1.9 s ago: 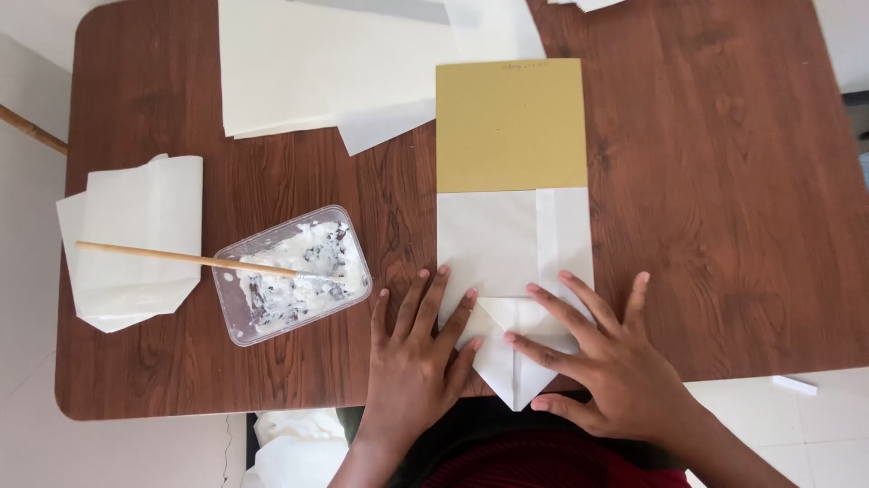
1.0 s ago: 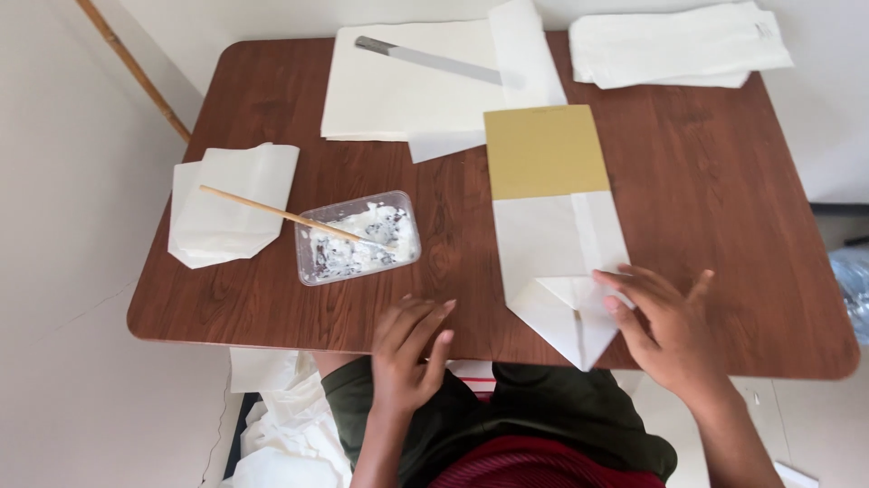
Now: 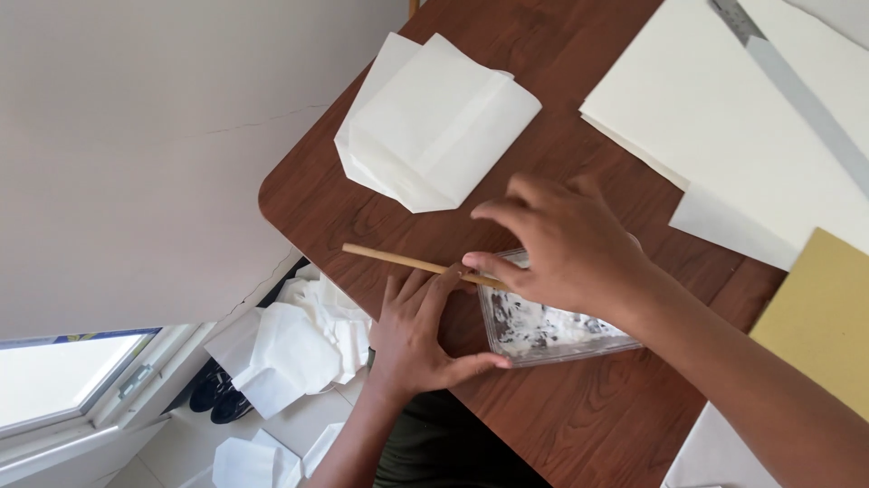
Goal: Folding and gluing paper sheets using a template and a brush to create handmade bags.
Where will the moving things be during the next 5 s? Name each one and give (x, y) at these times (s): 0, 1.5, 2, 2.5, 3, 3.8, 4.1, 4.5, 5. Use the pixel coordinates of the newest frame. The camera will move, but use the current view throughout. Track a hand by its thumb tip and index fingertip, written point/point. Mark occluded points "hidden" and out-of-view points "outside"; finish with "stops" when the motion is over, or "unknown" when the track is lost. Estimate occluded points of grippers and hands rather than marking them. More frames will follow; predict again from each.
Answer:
wooden-handled glue brush: (468, 275) (786, 369) (764, 380) (763, 389) outside outside outside outside outside
clear plastic glue tub: (559, 309) (571, 304) (573, 308) (574, 309) (575, 293) (565, 290) stops
white folded paper bag: (713, 458) (713, 458) (713, 458) (713, 458) (713, 458) (713, 458) (733, 466) (733, 479) (738, 452)
yellow cardboard template: (821, 312) (821, 312) (821, 312) (821, 312) (821, 312) (821, 312) (853, 331) (856, 338) outside
left hand: (512, 364)/(461, 273) (544, 381)/(495, 261) (545, 376)/(497, 266) (544, 378)/(504, 268) (538, 348)/(512, 265) outside/(753, 457) outside/(781, 461) outside/(799, 471) outside
right hand: (469, 265)/(476, 210) (782, 358)/(790, 351) (714, 357)/(721, 349) (699, 356)/(718, 347) outside outside outside outside outside

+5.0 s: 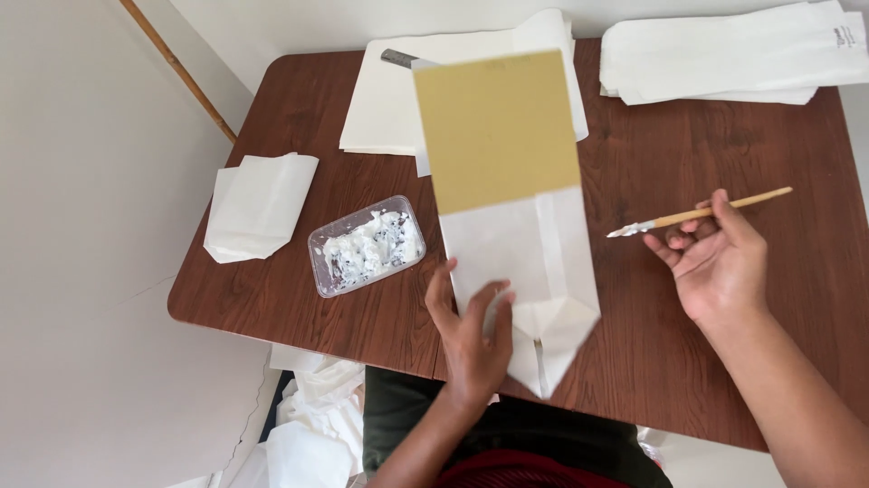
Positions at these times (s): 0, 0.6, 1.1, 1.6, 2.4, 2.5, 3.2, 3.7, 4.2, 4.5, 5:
wooden-handled glue brush: (699, 213) (712, 205) (674, 258) (604, 312) (600, 305) (608, 307) (607, 302) (622, 302) (592, 297) (649, 277) (594, 297)
white folded paper bag: (523, 282) (526, 227) (527, 230) stops
yellow cardboard template: (497, 133) (486, 119) (485, 117) (486, 125) stops
left hand: (504, 295)/(504, 285) (521, 238)/(510, 191) (549, 247)/(546, 192) (540, 243)/(544, 195) (538, 241)/(541, 193) (539, 241)/(540, 193) (540, 242)/(542, 195) (538, 239)/(543, 194) (548, 249)/(543, 193) stops
right hand: (716, 193)/(706, 220) (733, 184)/(714, 204) (703, 249)/(693, 248) (624, 329)/(618, 318) (604, 307)/(620, 320) (620, 310)/(627, 317) (599, 301)/(615, 312) (628, 307)/(631, 308) (591, 317)/(606, 301) (642, 273)/(643, 281) (593, 315)/(607, 301)

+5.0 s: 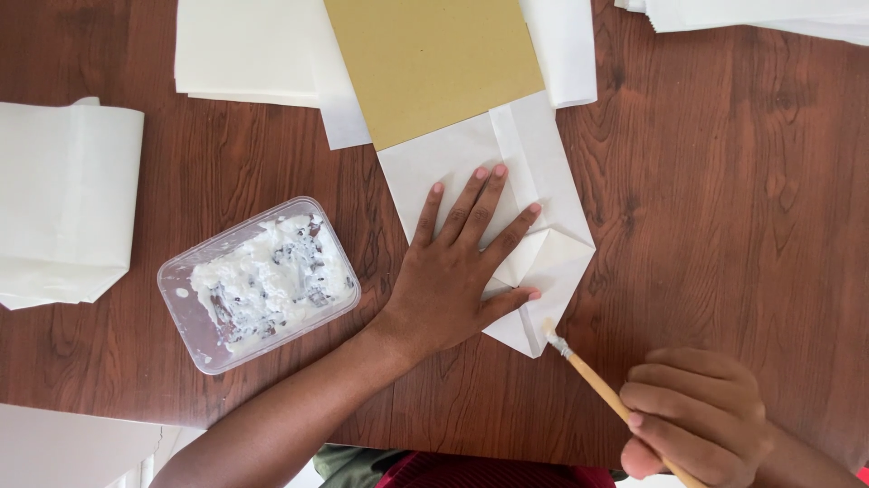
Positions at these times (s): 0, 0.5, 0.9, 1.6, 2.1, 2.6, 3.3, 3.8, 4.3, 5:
wooden-handled glue brush: (631, 418) (664, 425) (702, 370) (678, 398) (644, 421) (633, 434) (698, 398) (650, 260) (388, 195) (286, 192)
white folded paper bag: (490, 217) (491, 216) (494, 216) (496, 215) (497, 215) (496, 215) (498, 217) (509, 234) (483, 240) (500, 251)
yellow cardboard template: (434, 61) (434, 61) (434, 61) (434, 61) (434, 61) (434, 61) (434, 61) (434, 61) (434, 61) (400, 57)
left hand: (544, 292)/(540, 202) (545, 292)/(541, 203) (545, 293)/(543, 204) (544, 293)/(546, 204) (545, 294)/(546, 205) (546, 294)/(546, 205) (545, 293)/(545, 206) (529, 274)/(537, 207) (537, 265)/(545, 218) (522, 281)/(523, 221)
right hand: (638, 464)/(649, 422) (650, 454)/(660, 415) (702, 384)/(691, 377) (682, 413)/(676, 405) (662, 475)/(665, 426) (660, 482)/(650, 436) (710, 425)/(674, 386) (683, 292)/(736, 312) (354, 216)/(365, 191) (339, 191)/(365, 208)

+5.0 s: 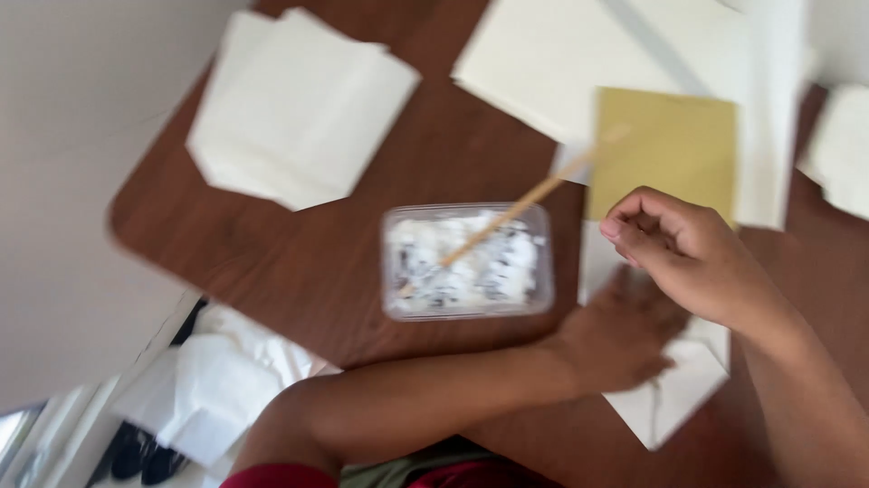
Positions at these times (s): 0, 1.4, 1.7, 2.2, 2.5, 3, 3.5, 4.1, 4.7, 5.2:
white folded paper bag: (656, 332) (634, 397) (636, 411) (641, 406) (643, 407) (647, 411) (646, 407) stops
yellow cardboard template: (663, 149) (705, 248) (713, 263) stops
left hand: (673, 367)/(689, 317) outside/(595, 475) outside outside outside outside outside outside/(613, 487) (636, 485)/(619, 475) (637, 478)/(620, 472)
right hand: (609, 230)/(617, 252) outside/(659, 487) outside outside outside outside outside outside (651, 486)/outside (652, 485)/(663, 487)

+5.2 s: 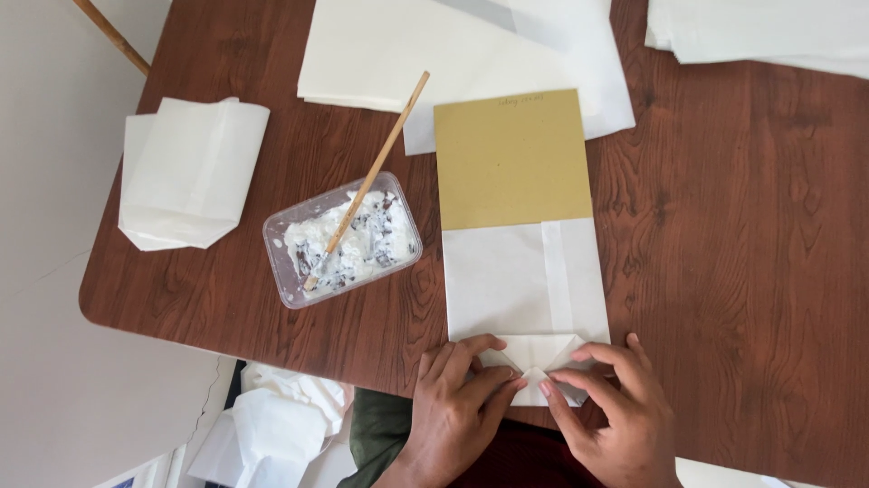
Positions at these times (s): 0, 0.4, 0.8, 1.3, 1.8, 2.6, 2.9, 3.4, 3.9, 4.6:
left hand: (522, 379)/(511, 380) (522, 373)/(510, 375) (524, 372)/(512, 375) (528, 367)/(508, 375) (524, 365)/(510, 336) (524, 368)/(511, 335) (519, 363)/(507, 337) (518, 359)/(506, 334) (508, 355)/(507, 335) (512, 389)/(512, 351)
right hand: (546, 383)/(556, 381) (548, 372)/(559, 375) (549, 368)/(561, 373) (546, 367)/(561, 373) (547, 382)/(580, 353) (568, 395)/(601, 357) (536, 371)/(572, 337) (481, 406)/(525, 333) (500, 392)/(539, 320) (527, 359)/(556, 354)

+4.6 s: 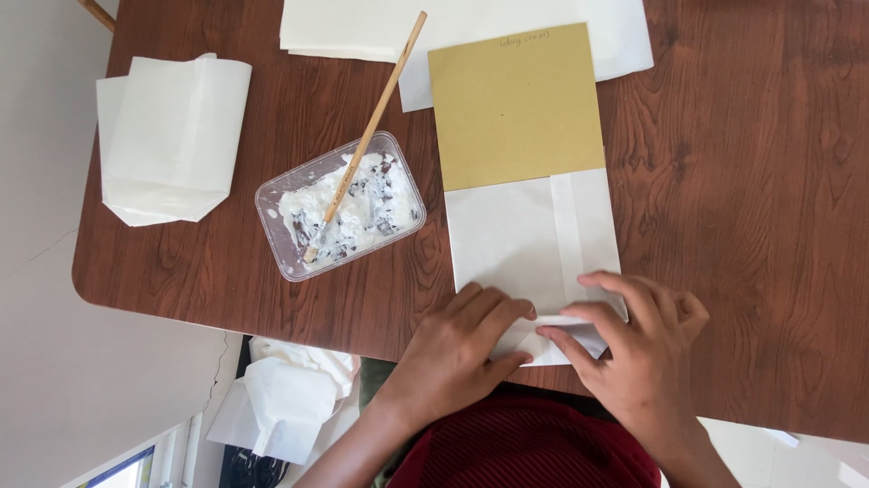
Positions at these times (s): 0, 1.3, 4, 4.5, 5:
white folded paper bag: (532, 267) (559, 328) hidden (142, 221) (160, 120)
yellow cardboard template: (516, 108) (534, 167) (467, 237) (467, 237) hidden
left hand: (525, 352)/(526, 314) (542, 433)/(553, 438) (454, 458)/(498, 401) (112, 318)/(142, 284) (83, 165)/(78, 174)
right hand: (540, 320)/(571, 315) (574, 416)/(574, 461) unknown

